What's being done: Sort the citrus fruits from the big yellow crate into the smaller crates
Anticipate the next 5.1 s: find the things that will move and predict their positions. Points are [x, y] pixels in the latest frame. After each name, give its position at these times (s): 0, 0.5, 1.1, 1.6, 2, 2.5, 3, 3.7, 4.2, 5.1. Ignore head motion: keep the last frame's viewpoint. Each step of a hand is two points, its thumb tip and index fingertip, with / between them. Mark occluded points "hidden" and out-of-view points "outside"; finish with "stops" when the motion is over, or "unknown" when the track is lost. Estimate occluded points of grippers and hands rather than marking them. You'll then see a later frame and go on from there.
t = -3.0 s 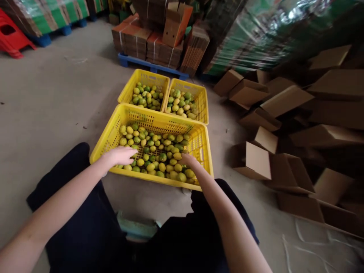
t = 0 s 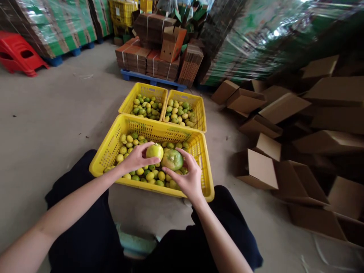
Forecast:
round yellow lemon: [155, 153] [154, 154] [162, 148] [157, 153] [157, 157] [157, 157] [153, 146] [152, 153] [151, 151] [149, 146]
large green citrus with a pale patch: [172, 160] [169, 162] [174, 153] [169, 154] [169, 160] [172, 159] [177, 154] [169, 155] [171, 154] [174, 153]
left hand: [160, 159]/[158, 149] [154, 141]/[159, 159] [156, 149]/[154, 140] [159, 151]/[157, 145] [164, 166]/[159, 150] [162, 163]/[155, 144] [156, 147]/[154, 137] [153, 139]/[155, 153] [161, 164]/[156, 158] [160, 153]/[157, 143]
right hand: [163, 166]/[174, 149] [174, 151]/[166, 157] [169, 160]/[178, 147] [165, 159]/[170, 150] [159, 167]/[168, 153] [162, 164]/[176, 152] [172, 158]/[179, 147] [178, 144]/[165, 154] [179, 145]/[165, 154] [173, 152]/[178, 141]

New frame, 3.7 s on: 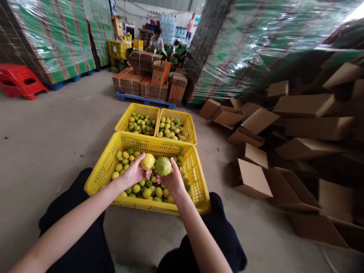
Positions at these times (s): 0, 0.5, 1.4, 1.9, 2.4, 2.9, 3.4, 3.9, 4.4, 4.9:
round yellow lemon: [147, 162] [149, 161] [149, 160] [149, 159] [149, 158] [148, 155] [135, 155] [145, 160] [137, 167] [142, 174]
large green citrus with a pale patch: [163, 166] [165, 165] [167, 163] [166, 162] [166, 162] [165, 160] [170, 170] [170, 168] [161, 169] [151, 169]
left hand: [148, 152]/[150, 165] [156, 175]/[151, 170] [154, 164]/[152, 156] [153, 167]/[150, 150] [152, 167]/[152, 151] [146, 157]/[146, 144] [135, 146]/[142, 150] [141, 150]/[148, 149] [138, 156]/[141, 158] [142, 164]/[148, 161]
right hand: [170, 156]/[159, 165] [171, 156]/[160, 166] [166, 163]/[170, 153] [159, 168]/[170, 153] [161, 166]/[171, 153] [169, 161]/[169, 151] [177, 159]/[164, 160] [176, 155]/[165, 157] [161, 159]/[160, 158] [135, 180]/[143, 164]

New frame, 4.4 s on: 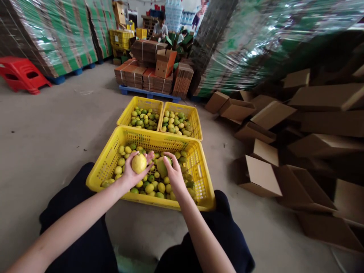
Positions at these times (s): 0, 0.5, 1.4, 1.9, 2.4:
round yellow lemon: [139, 164] [144, 171] [170, 156] [167, 165] [169, 167]
large green citrus with a pale patch: [164, 166] [153, 165] [151, 155] [147, 162] [144, 159]
left hand: [140, 152]/[143, 154] [144, 160]/[150, 158] [151, 156]/[150, 143] [152, 158]/[153, 154] [140, 150]/[151, 149]
right hand: [164, 156]/[163, 154] [137, 177]/[145, 161] [164, 164]/[174, 150] [160, 162]/[164, 160] [172, 155]/[165, 158]

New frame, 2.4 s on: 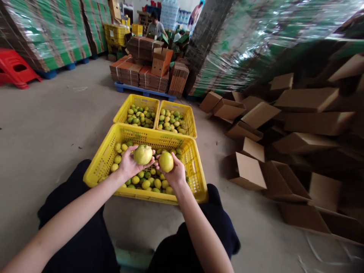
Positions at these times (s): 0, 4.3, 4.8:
bumpy yellow-green lemon: hidden [164, 159] [158, 163]
left hand: [139, 146]/[149, 145] [121, 182]/[118, 178] unknown
right hand: [169, 151]/[162, 154] [159, 158]/[162, 151] [154, 163]/[157, 155]

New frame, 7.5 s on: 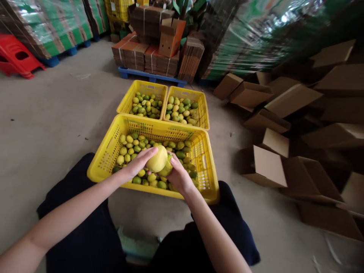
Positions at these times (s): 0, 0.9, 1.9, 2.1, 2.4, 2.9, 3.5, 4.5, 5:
bumpy yellow-green lemon: [166, 165] [163, 157] [158, 150] [158, 146] [145, 151] [149, 158] [148, 155] [152, 153] [157, 150]
large pale yellow lemon: [157, 159] [179, 169] [177, 158] [177, 155] [175, 168] [172, 166] [171, 169] [171, 163] [175, 164]
left hand: [158, 149]/[162, 151] [167, 170]/[168, 149] [157, 149]/[158, 149] [152, 147]/[154, 142] [150, 139]/[154, 145] [145, 143]/[155, 148] [146, 143]/[155, 146] [149, 146]/[156, 150] [162, 160]/[158, 141]
right hand: [169, 158]/[165, 152] [186, 162]/[171, 153] [181, 149]/[173, 150] [183, 151]/[177, 148] [180, 151]/[171, 153] [177, 150]/[170, 153] [176, 150]/[168, 153] [175, 151]/[170, 153] [168, 163]/[175, 146]

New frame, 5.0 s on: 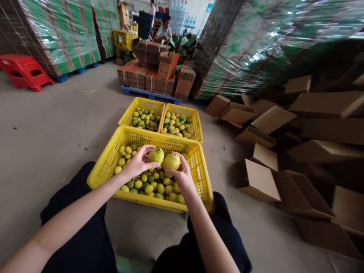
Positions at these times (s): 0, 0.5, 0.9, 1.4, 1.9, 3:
bumpy yellow-green lemon: [156, 157] [157, 157] [153, 158] [153, 158] [147, 163] [151, 155]
large pale yellow lemon: [171, 162] [173, 161] [170, 162] [169, 161] [166, 171] [168, 163]
left hand: [160, 166]/[157, 149] [159, 169]/[159, 151] [157, 166]/[156, 151] [156, 156]/[156, 149] [149, 152]/[154, 155] [154, 153]/[153, 145]
right hand: [166, 169]/[171, 154] [167, 169]/[174, 153] [167, 168]/[170, 154] [170, 160]/[170, 155] [171, 159]/[165, 161] [162, 167]/[174, 156]

